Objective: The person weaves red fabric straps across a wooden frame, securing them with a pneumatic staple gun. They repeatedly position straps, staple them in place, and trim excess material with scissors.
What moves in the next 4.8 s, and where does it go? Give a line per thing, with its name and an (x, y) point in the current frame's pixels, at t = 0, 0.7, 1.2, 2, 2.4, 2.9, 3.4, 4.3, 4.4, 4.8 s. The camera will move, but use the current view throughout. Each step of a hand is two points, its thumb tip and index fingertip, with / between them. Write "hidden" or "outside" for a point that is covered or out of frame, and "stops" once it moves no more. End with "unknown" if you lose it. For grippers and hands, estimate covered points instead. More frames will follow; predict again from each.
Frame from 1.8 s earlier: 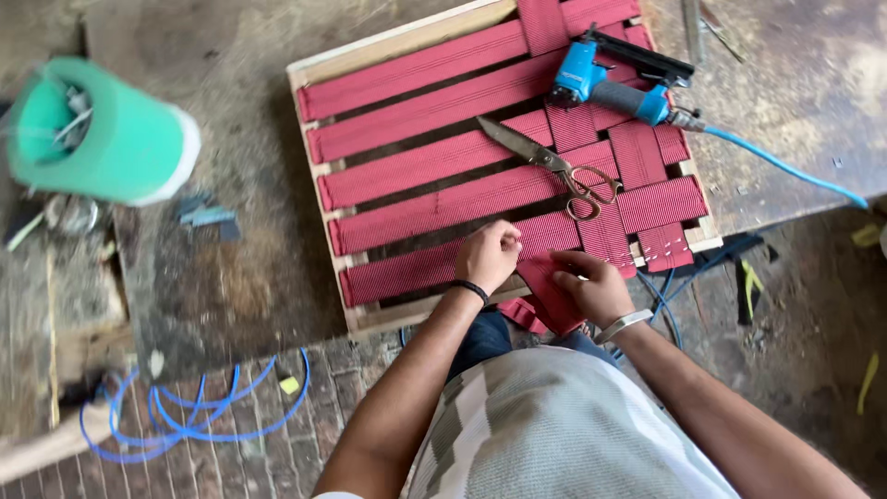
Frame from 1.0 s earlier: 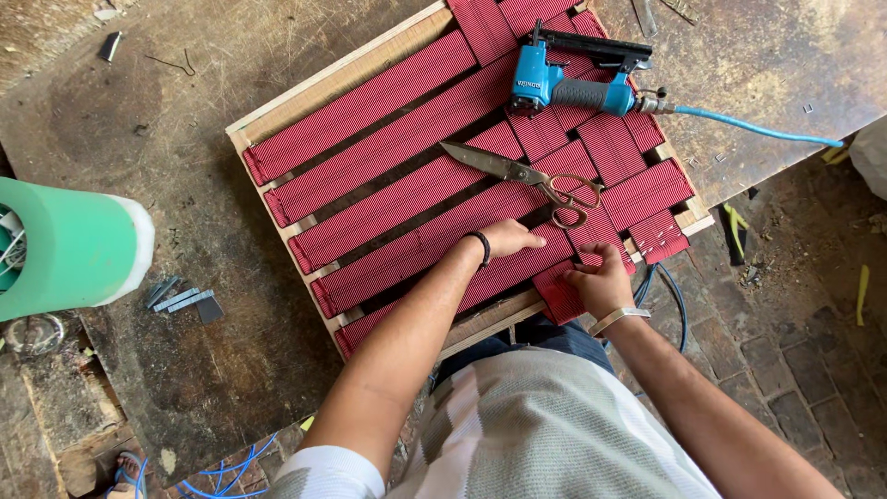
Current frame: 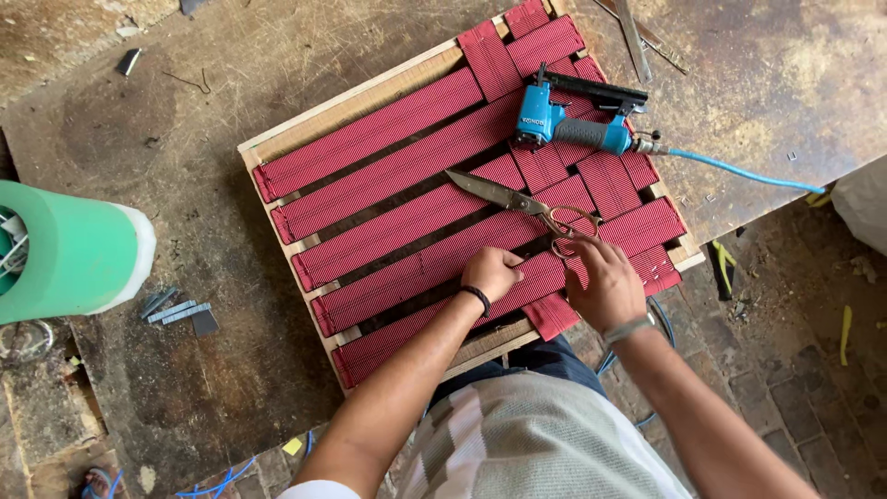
metal scissors with brass handles: (525, 204) (397, 232) (304, 243) stops
red webbing strap: (549, 313) (553, 332) (539, 325) (537, 322) (535, 320) (476, 215) (490, 221) (489, 220) (484, 207) (488, 201)
left hand: (524, 275)/(521, 265) (514, 264)/(512, 264) (513, 270)/(510, 269) (468, 172)/(460, 179) (458, 194)/(468, 197) (422, 137)/(426, 127) (411, 95)/(408, 107) (404, 96)/(406, 99) (396, 74)/(395, 73) (406, 63)/(401, 57)
right hand: (564, 270)/(569, 241) (422, 284)/(430, 273) (431, 265)/(425, 252) (472, 259)/(485, 212) (468, 257)/(483, 212) (479, 227)/(476, 188) (419, 173)/(438, 129) (434, 149)/(431, 136) (436, 133)/(435, 112) (444, 54)/(436, 37)

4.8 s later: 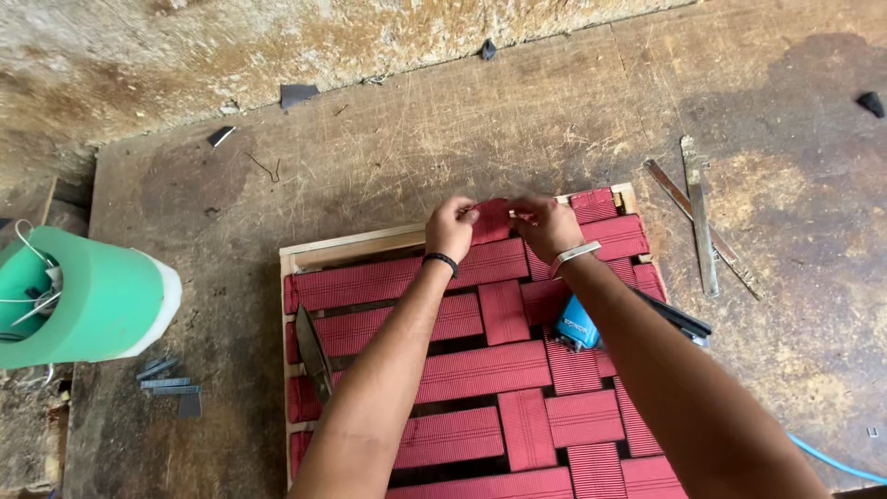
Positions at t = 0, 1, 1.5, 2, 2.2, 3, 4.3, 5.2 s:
blue pneumatic staple gun: (617, 320) (617, 320) (625, 310) (576, 256) (548, 227) (521, 224) (623, 309) (623, 309)
red webbing strap: (520, 402) (522, 394) (531, 393) (529, 391) (528, 389) (523, 386) (523, 386) (527, 424)
left hand: (478, 208)/(474, 201) (494, 214)/(495, 211) (491, 213)/(495, 213) (492, 207)/(493, 207) (495, 207)/(493, 205) (499, 223)/(455, 187) (510, 375)/(482, 331) outside
right hand: (515, 216)/(512, 199) (507, 219)/(511, 209) (596, 342)/(628, 312) (554, 260)/(563, 263) (534, 235)/(542, 241) (507, 229)/(517, 240) (568, 477)/(570, 460) outside

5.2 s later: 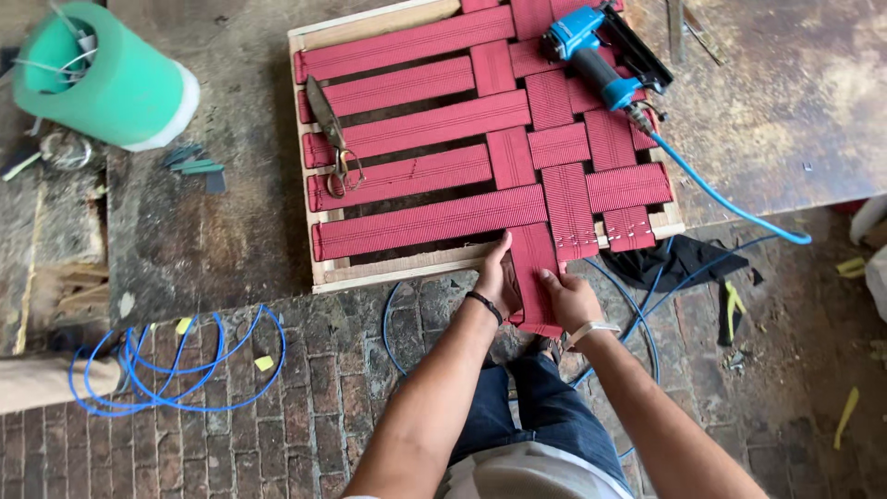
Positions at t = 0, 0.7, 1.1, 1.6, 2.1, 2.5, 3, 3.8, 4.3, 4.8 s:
blue pneumatic staple gun: (604, 58) (604, 58) (604, 58) (604, 58) (604, 58) (604, 58) (601, 38) (591, 290) (575, 293) (542, 284)
red webbing strap: (509, 152) (496, 148) (502, 139) (500, 150) (491, 135) (496, 135) (514, 143) (523, 150) stops
left hand: (506, 235)/(539, 241) (529, 232)/(526, 247) (527, 238)/(535, 253) (539, 324)/(546, 341) (522, 326)/(532, 334) (518, 271)/(521, 275) (533, 271)/(531, 283) (532, 277)/(530, 279) stops
right hand: (543, 275)/(542, 291) (569, 287)/(569, 259) (536, 259)/(520, 180) (542, 233)/(514, 176) (536, 244)/(510, 175) (529, 231)/(518, 157) (570, 87)/(610, 15) (581, 309)/(594, 327) (568, 314)/(576, 329) (537, 308)/(552, 326)

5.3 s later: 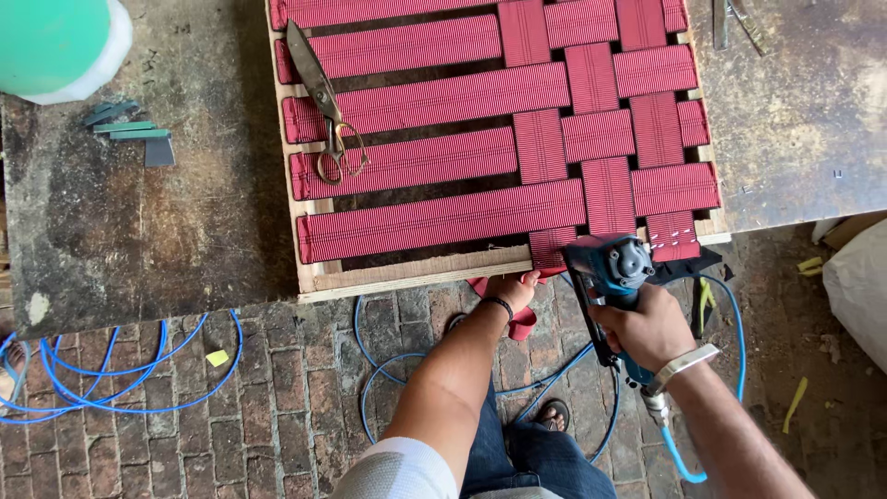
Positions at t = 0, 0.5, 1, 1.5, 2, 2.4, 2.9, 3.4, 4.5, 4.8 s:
metal scissors with brass handles: (330, 109) (330, 109) (330, 109) (330, 109) (330, 109) (330, 109) (421, 149) (599, 239) (613, 262) (606, 271)
blue pneumatic staple gun: (614, 294) (649, 219) (641, 49) stops
red webbing strap: (536, 128) (531, 115) (530, 118) (530, 118) (530, 118) (530, 118) (530, 118) (530, 118) (521, 139) (519, 145)
left hand: (539, 271)/(532, 261) (538, 287)/(527, 288) (563, 204)/(559, 175) (591, 158)/(567, 103) (569, 172)/(555, 127) (374, 121)/(324, 103) (419, 142)/(422, 140) (594, 211)/(595, 219) (538, 291)/(529, 284) (535, 294)/(529, 289)
right hand: (598, 310)/(612, 326) (631, 238)/(642, 218) (603, 146)/(629, 73) (587, 127)/(620, 51) (580, 101)/(604, 3) (536, 162)/(540, 103) (541, 176)/(536, 165) (620, 302)/(595, 307) (647, 282)/(660, 271) (631, 290)/(636, 287)

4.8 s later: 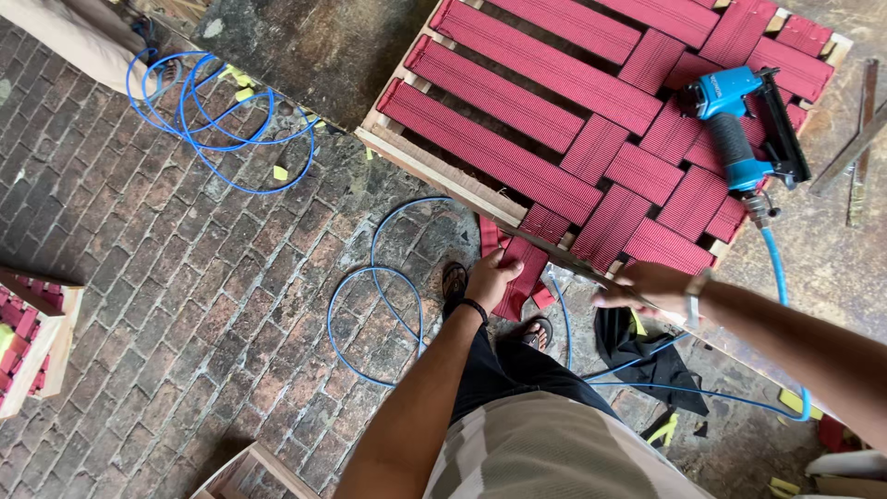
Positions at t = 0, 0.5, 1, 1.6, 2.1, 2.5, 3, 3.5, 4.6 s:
metal scissors with brass handles: (582, 269) (632, 222) (700, 180) stops
red webbing strap: (600, 139) (620, 124) stops
red webbing strap: hidden (490, 260) (529, 76) (526, 183) (534, 212) (532, 202) (532, 160) (528, 194) (565, 96)
left hand: (520, 263)/(520, 258) (490, 248)/(488, 243) (535, 14)/(539, 22) (555, 96)/(555, 102) (581, 140)/(566, 142) (557, 130)/(565, 127) (614, 18)/(619, 3) (596, 27)/(591, 37) outside
right hand: (589, 299)/(598, 307) (626, 265)/(638, 273) (617, 217)/(635, 194) (550, 170)/(554, 162) (559, 179)/(585, 179) (568, 147)/(588, 145) (549, 53)/(587, 27) (551, 46)/(594, 41) (593, 57)/(602, 47)

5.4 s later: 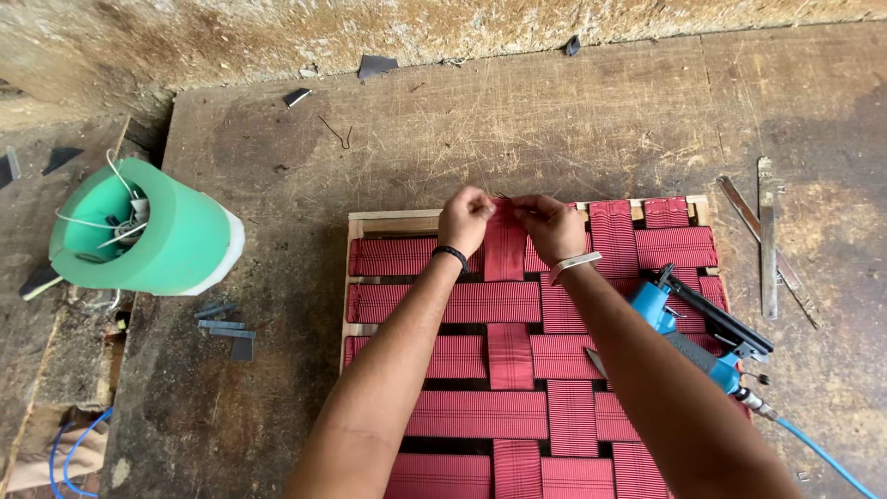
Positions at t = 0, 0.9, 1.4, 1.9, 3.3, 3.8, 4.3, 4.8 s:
blue pneumatic staple gun: (696, 333) (696, 333) (681, 318) (656, 277) (526, 219) (543, 226) (626, 244) (626, 263)
red webbing strap: (509, 353) (517, 356) (520, 361) (522, 354) (536, 350) stops
left hand: (492, 204)/(484, 193) (496, 214)/(495, 211) (500, 208)/(503, 213) (504, 203)/(503, 202) (498, 222)/(472, 185) (500, 222)/(473, 183) (501, 224)/(480, 186) (511, 342)/(490, 294)
right hand: (518, 213)/(515, 201) (517, 214)/(518, 210) (670, 341)/(705, 306) (623, 299)/(645, 274) (516, 230)/(520, 233) (525, 230)/(535, 238) (600, 282)/(612, 243) outside

